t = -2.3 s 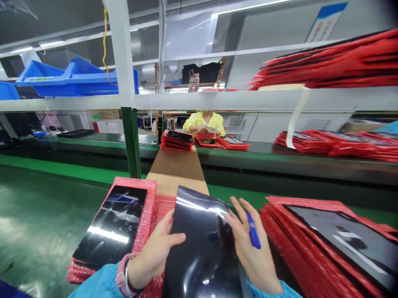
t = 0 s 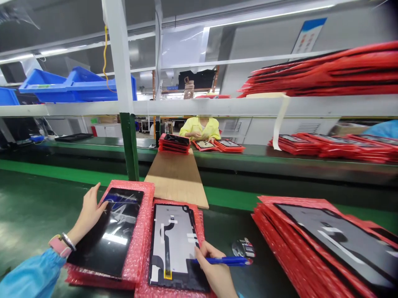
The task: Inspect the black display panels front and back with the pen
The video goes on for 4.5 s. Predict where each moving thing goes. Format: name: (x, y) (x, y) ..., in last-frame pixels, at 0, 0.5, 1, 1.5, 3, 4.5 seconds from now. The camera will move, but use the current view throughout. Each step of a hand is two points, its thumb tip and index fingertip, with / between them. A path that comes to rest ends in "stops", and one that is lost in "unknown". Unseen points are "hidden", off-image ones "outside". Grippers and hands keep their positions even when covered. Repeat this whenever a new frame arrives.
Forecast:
black display panel: (175, 247) (176, 246) (182, 245) (190, 230) (193, 215) (217, 219)
blue pen: (224, 261) (215, 263) (230, 254) (279, 255) (312, 261) (297, 258)
red bubble wrap sleeve: (116, 232) (117, 223) stops
left hand: (111, 200)/(104, 186) (160, 253)/(166, 234) (168, 223)/(168, 220) (175, 210)/(172, 192) (167, 195)/(160, 178) (212, 268)/(231, 278)
right hand: (191, 246)/(207, 264) (190, 249)/(204, 264) (205, 237)/(211, 252) (245, 224)/(226, 217) (235, 220)/(228, 215) (264, 236)/(234, 217)

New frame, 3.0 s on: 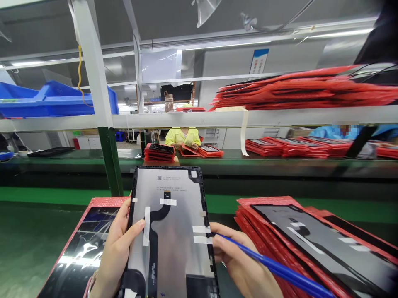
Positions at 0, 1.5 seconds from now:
black display panel: (170, 234) (193, 236)
blue pen: (277, 267) (267, 264)
left hand: (145, 213)/(140, 194) (189, 293)/outside
right hand: (211, 234)/(206, 227) (238, 245)/(212, 228)

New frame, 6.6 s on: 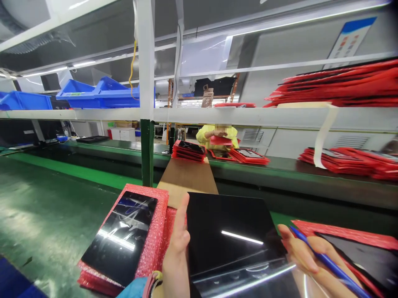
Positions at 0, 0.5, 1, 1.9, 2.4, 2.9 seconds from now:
black display panel: (236, 252) (233, 257) (234, 251) (229, 262) (197, 263) (201, 264)
blue pen: hidden (285, 235) (321, 263) (287, 260) (234, 247) (241, 253)
red bubble wrap sleeve: (167, 236) (167, 236) (167, 236) (167, 236) (167, 236) (199, 268)
left hand: (184, 228)/(186, 200) (179, 216)/(182, 195) (169, 219)/(178, 194) (176, 225)/(184, 221) unknown

